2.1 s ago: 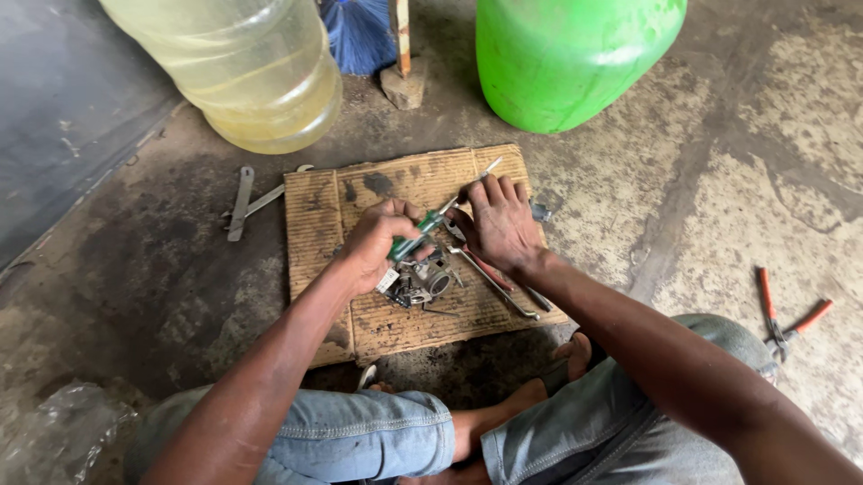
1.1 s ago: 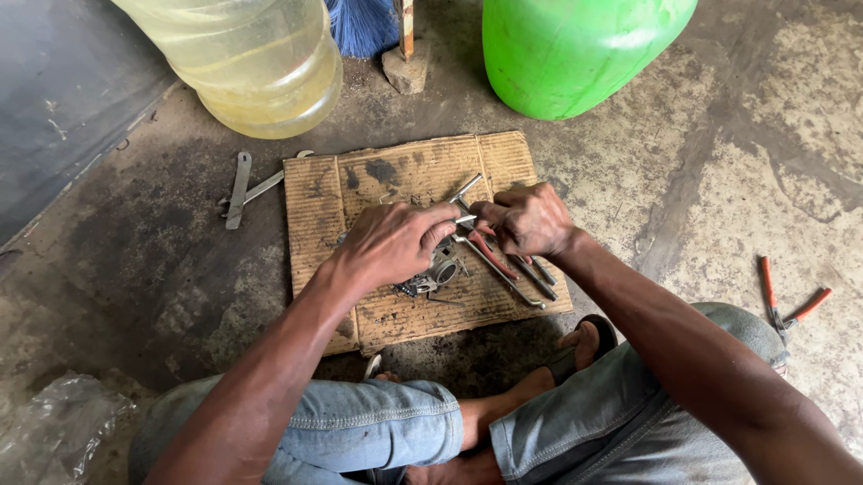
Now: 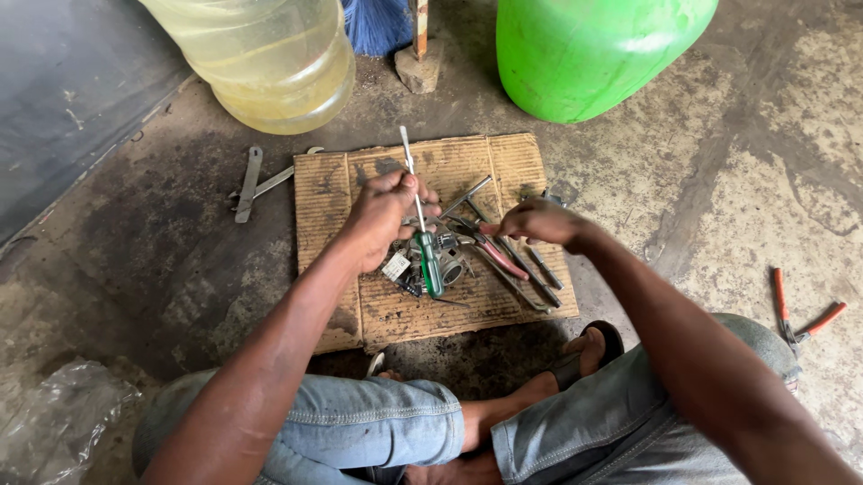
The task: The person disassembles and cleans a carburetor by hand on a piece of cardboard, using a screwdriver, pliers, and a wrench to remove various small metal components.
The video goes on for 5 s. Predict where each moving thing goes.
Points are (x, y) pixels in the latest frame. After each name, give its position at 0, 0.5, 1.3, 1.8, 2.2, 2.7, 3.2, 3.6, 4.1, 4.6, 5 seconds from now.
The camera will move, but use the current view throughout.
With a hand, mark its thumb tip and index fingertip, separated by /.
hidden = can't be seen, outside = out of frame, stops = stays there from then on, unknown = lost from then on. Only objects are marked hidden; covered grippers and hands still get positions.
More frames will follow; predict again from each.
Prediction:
green-handled screwdriver: (421, 216) (410, 213) (417, 208) (420, 213) (422, 215) (466, 218) (448, 212) (449, 213) (452, 214) (466, 189) (544, 208)
red-handled combination pliers: (494, 248) (507, 208) (543, 197) (523, 209) (499, 263) (489, 250) stops
left hand: (410, 183)/(426, 194) (403, 175)/(410, 192) (410, 179)/(419, 194) (412, 178)/(419, 187) (394, 181)/(399, 184) (329, 152)/(343, 143) (412, 217)/(420, 206) (422, 226)/(432, 213) (404, 220)/(402, 234) (430, 227)/(419, 212) (449, 281)/(426, 224)
right hand: (497, 232)/(509, 243) (521, 220)/(520, 212) (512, 202)/(500, 193) (527, 232)/(514, 200) (477, 238)/(467, 235) (485, 224)/(475, 227) (490, 217)/(482, 212) (487, 222)/(480, 218) (492, 218)/(479, 209) (509, 173)/(513, 153) (553, 138)/(537, 135)

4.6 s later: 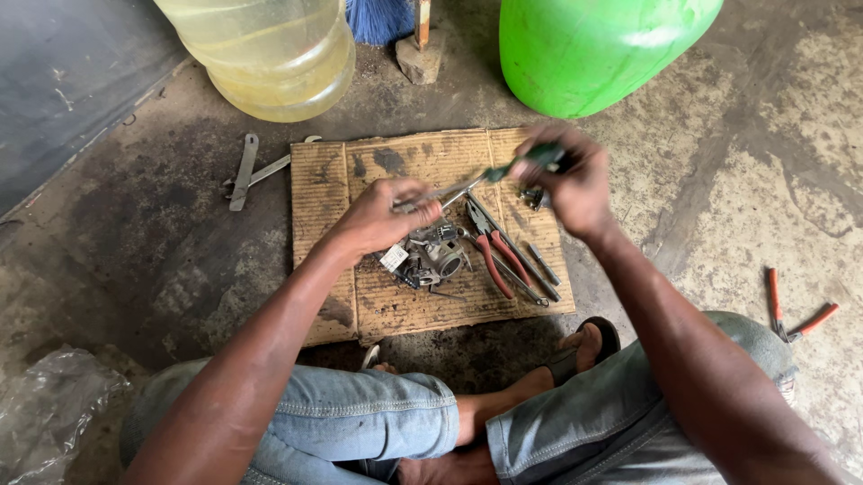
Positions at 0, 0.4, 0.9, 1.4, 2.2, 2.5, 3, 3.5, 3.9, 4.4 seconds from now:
green-handled screwdriver: (472, 182) (550, 204) (549, 206) (521, 197) (518, 208) (519, 211) (520, 210) (534, 238) (534, 232) (533, 227)
left hand: (434, 220)/(423, 205) (450, 275)/(428, 216) (446, 252)/(422, 224) (398, 258)/(419, 254) (447, 275)/(449, 249) (447, 275)/(450, 248) (447, 275)/(450, 249) (452, 270)/(442, 229) (457, 267)/(438, 250) (455, 266)/(440, 243)
right hand: (516, 167)/(521, 147) (562, 133)/(545, 130) (558, 130)/(540, 133) (603, 130)/(578, 145) (601, 142)/(575, 158) (601, 142)/(576, 160) (571, 145)/(565, 161) (545, 229)/(542, 233) (542, 223)/(560, 221) (561, 218)/(545, 215)

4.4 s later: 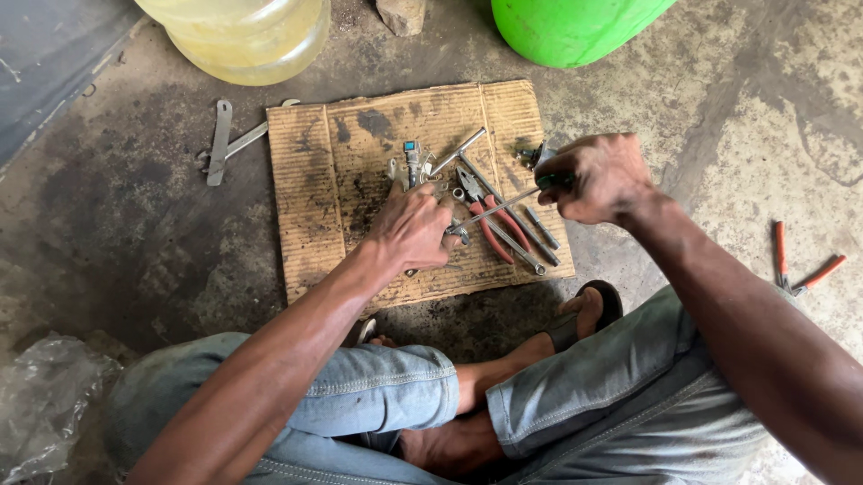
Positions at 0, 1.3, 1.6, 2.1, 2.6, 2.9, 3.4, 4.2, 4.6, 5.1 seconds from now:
left hand: (448, 237)/(431, 213) (449, 243)/(428, 225) (447, 240)/(433, 214) (443, 242)/(423, 222) (443, 242)/(427, 218) (440, 241)/(424, 219) (441, 242)/(424, 221) (448, 247)/(447, 223) stops
right hand: (558, 182)/(541, 180) (555, 181)/(529, 165) (532, 197)/(533, 172) (551, 195)/(541, 190) (557, 190)/(535, 179) (557, 195)/(542, 179) (556, 203)/(534, 178) (564, 204)/(547, 176) (560, 190)/(546, 175) (556, 187)/(542, 178)

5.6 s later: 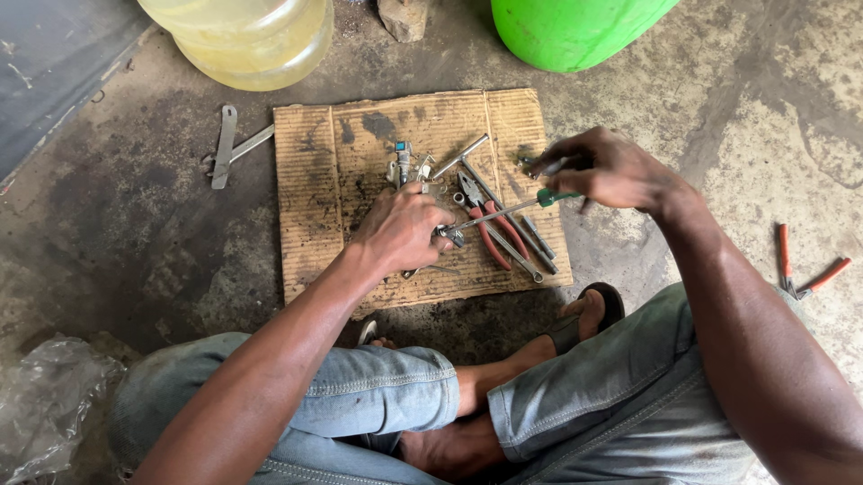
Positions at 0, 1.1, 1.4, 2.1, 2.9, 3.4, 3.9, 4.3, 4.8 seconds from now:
green-handled screwdriver: (529, 202) (530, 203) (531, 199) (531, 202) (532, 197) (467, 164) (433, 190) (520, 124) (533, 148)
left hand: (446, 248)/(444, 227) (446, 250)/(445, 224) (444, 248)/(446, 223) (445, 248)/(447, 225) (444, 247)/(445, 210) (430, 241)/(417, 224) (419, 241)/(413, 229) (429, 248)/(428, 210) (381, 223)/(408, 199)
right hand: (559, 188)/(536, 172) (553, 193)/(538, 185) (558, 184)/(538, 174) (555, 192)/(538, 182) (555, 204)/(539, 187) (451, 232)/(476, 217) (448, 232)/(453, 222) (517, 165)/(524, 165) (526, 153)/(531, 156)

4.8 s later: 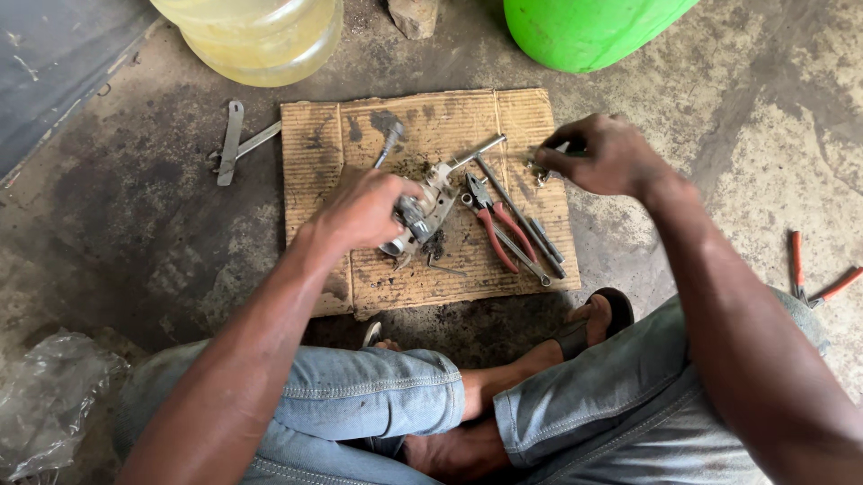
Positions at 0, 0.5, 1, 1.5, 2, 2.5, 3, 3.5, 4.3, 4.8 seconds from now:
green-handled screwdriver: (546, 151) (515, 186) (508, 192) (511, 192) (509, 194) (510, 197) (535, 220) (541, 243) (511, 219) (496, 223)
metal carburetor with cable and tag: (417, 214) (415, 218) (418, 219) (418, 221) (418, 221) (420, 221) (438, 225) (452, 236) (396, 233) (383, 227)
left hand: (390, 223)/(417, 199) (385, 232)/(424, 207) (389, 233)/(427, 211) (394, 235)/(431, 213) (391, 235)/(431, 215) (387, 235)/(429, 211) (413, 242)/(453, 219) (452, 258)/(455, 261) (391, 212)/(388, 217) (364, 196)/(370, 212)
right hand: (540, 156)/(543, 159) (534, 183)/(536, 173) (524, 192)/(532, 181) (530, 189)/(538, 179) (525, 192)/(534, 180) (524, 191)/(534, 178) (547, 210)/(553, 211) (548, 236)/(557, 243) (523, 213)/(527, 213) (507, 221)/(507, 218)

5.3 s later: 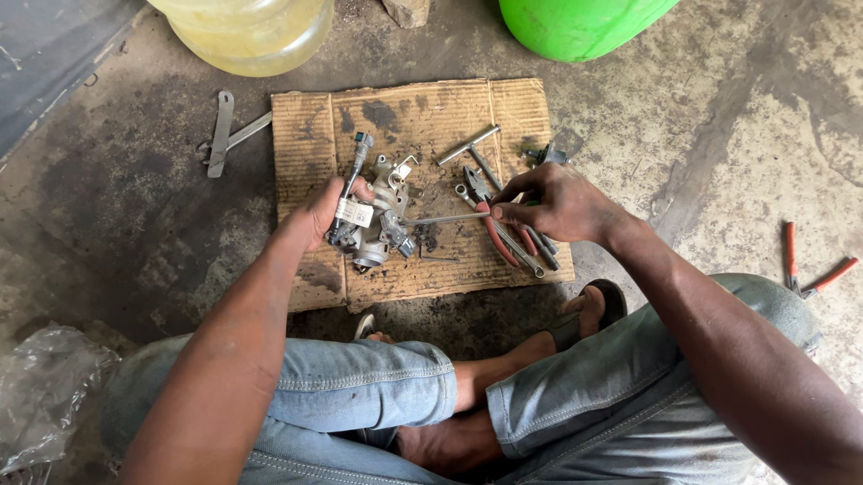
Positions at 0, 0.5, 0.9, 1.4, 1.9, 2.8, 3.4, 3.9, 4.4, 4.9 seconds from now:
green-handled screwdriver: (485, 214) (506, 229) (503, 224) (493, 214) (501, 216) stops
metal carburetor with cable and tag: (380, 221) (398, 224) (395, 224) (383, 223) (390, 225) stops
left hand: (365, 191)/(370, 207) (401, 194)/(381, 204) (406, 196)/(388, 206) (396, 189)/(390, 206) (401, 194)/(382, 215) (399, 193)/(388, 211) stops
right hand: (499, 213)/(503, 208) (511, 230)/(528, 248) (532, 227)/(502, 217) (517, 221)/(505, 206) (524, 219)/(516, 202) (535, 210)/(521, 203) (534, 214)/(513, 205) (521, 219)/(501, 189) (523, 229)/(500, 213) (528, 214)/(509, 200)

